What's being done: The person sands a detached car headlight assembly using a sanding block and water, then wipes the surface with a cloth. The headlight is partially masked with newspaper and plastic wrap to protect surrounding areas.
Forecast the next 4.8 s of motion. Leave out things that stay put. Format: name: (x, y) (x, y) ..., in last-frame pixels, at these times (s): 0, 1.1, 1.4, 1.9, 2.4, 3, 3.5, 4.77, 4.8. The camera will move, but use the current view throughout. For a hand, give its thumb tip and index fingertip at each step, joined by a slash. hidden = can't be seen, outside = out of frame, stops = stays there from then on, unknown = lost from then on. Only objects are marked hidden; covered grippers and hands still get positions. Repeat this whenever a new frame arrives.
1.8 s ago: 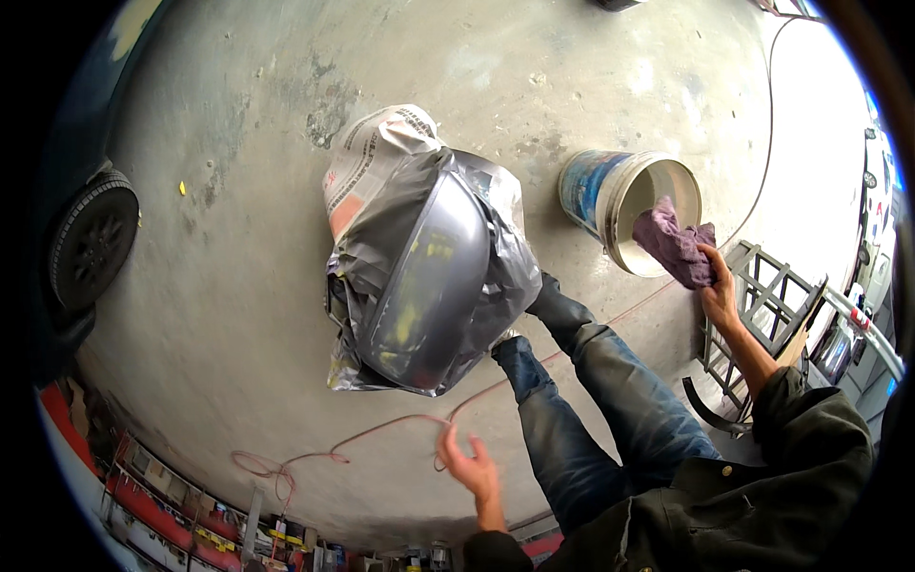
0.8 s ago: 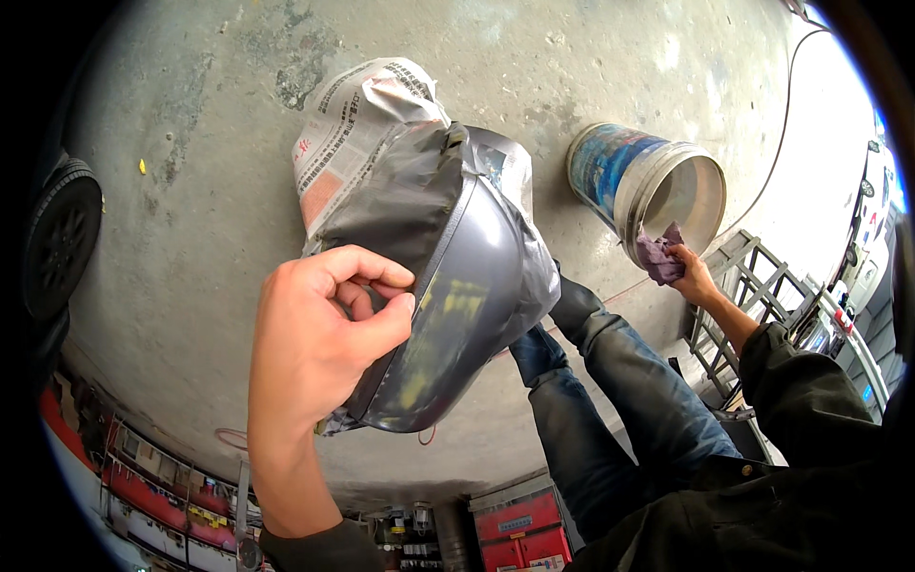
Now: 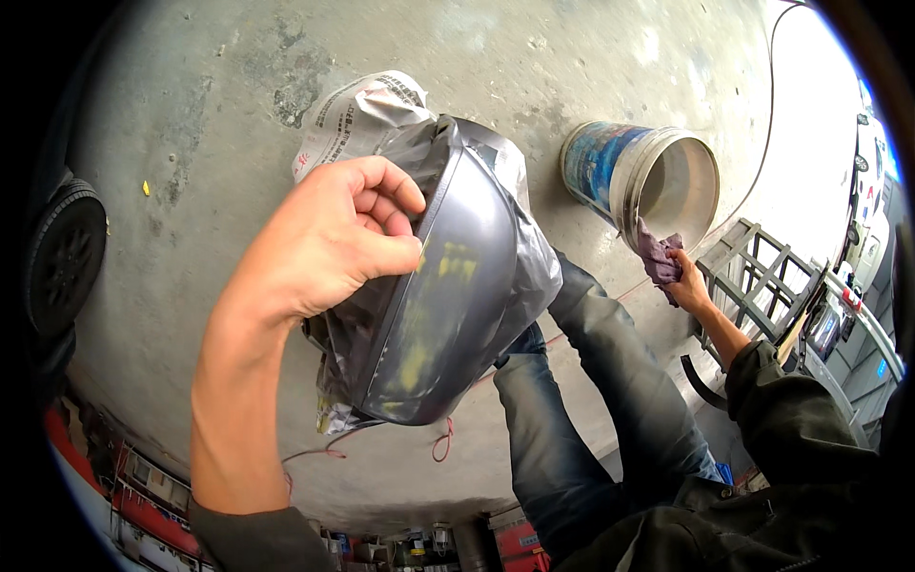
left hand: (414, 250)/(412, 213) (397, 284)/(390, 235) (402, 278)/(390, 225) (398, 265)/(376, 222) (396, 275)/(377, 232) (402, 257)/(377, 229) (393, 305)/(364, 272) (390, 279)/(380, 272) (392, 275)/(383, 269)

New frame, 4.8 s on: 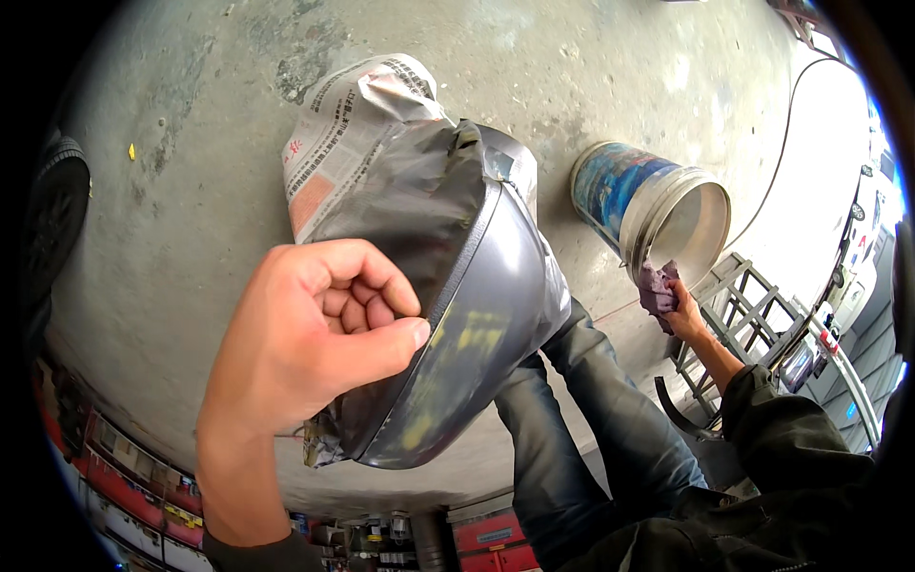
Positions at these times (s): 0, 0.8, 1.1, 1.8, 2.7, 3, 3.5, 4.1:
left hand: (419, 329)/(407, 318) (447, 300)/(431, 246) (431, 337)/(411, 269) (425, 359)/(405, 283) (429, 362)/(420, 266) (416, 368)/(390, 297) (434, 429)/(414, 360) (489, 400)/(447, 306)

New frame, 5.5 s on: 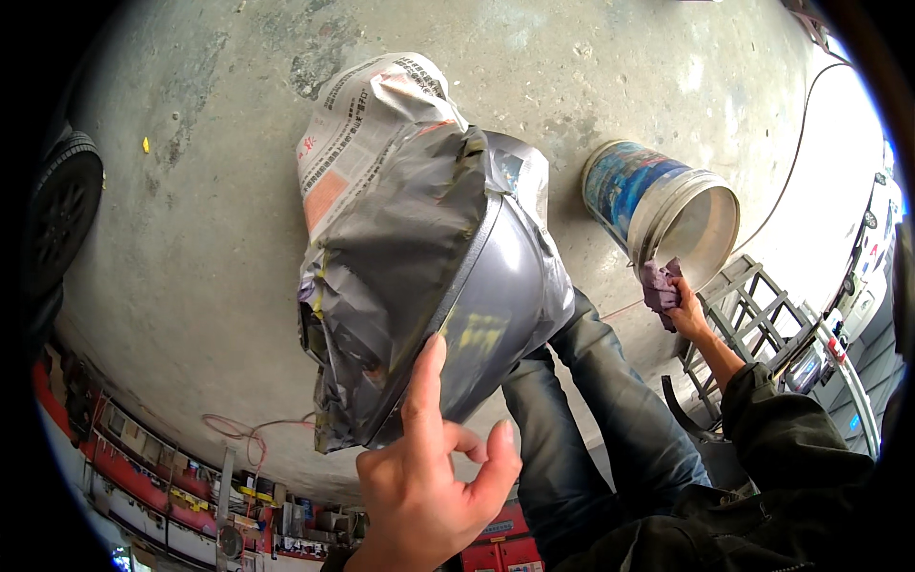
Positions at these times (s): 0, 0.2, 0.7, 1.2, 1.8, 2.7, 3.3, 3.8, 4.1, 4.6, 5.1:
left hand: (487, 430)/(431, 340) (481, 432)/(425, 342) (480, 433)/(426, 342) (483, 421)/(428, 329) (482, 421)/(432, 326) (509, 379)/(457, 277) (472, 250)/(426, 255) (423, 353)/(380, 344) (435, 303)/(396, 302) (413, 351)/(393, 336) (423, 356)/(394, 328)

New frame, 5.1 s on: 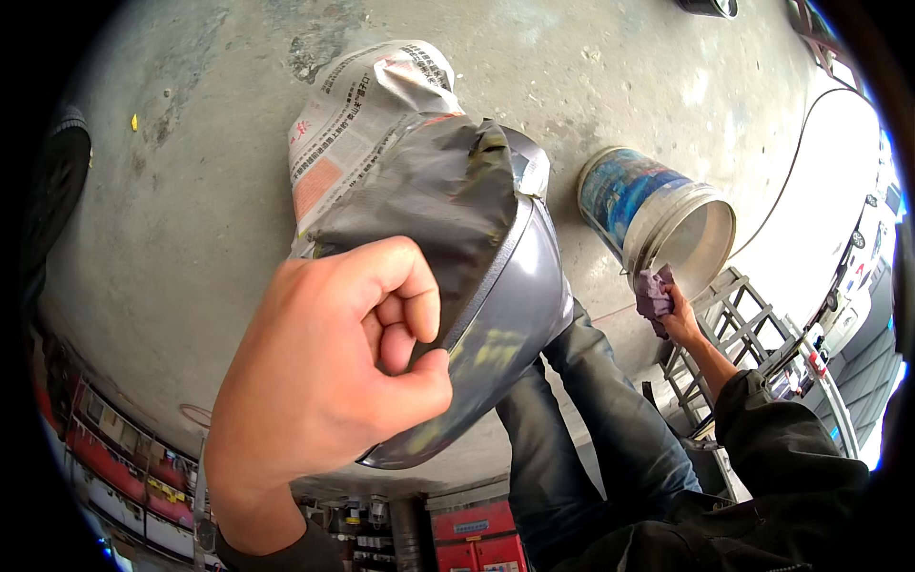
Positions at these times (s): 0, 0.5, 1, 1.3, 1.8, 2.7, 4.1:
left hand: (433, 371)/(405, 341) (459, 340)/(429, 299) (453, 342)/(431, 290) (432, 365)/(410, 311) (442, 351)/(418, 287) (460, 328)/(434, 264) (430, 402)/(365, 355)

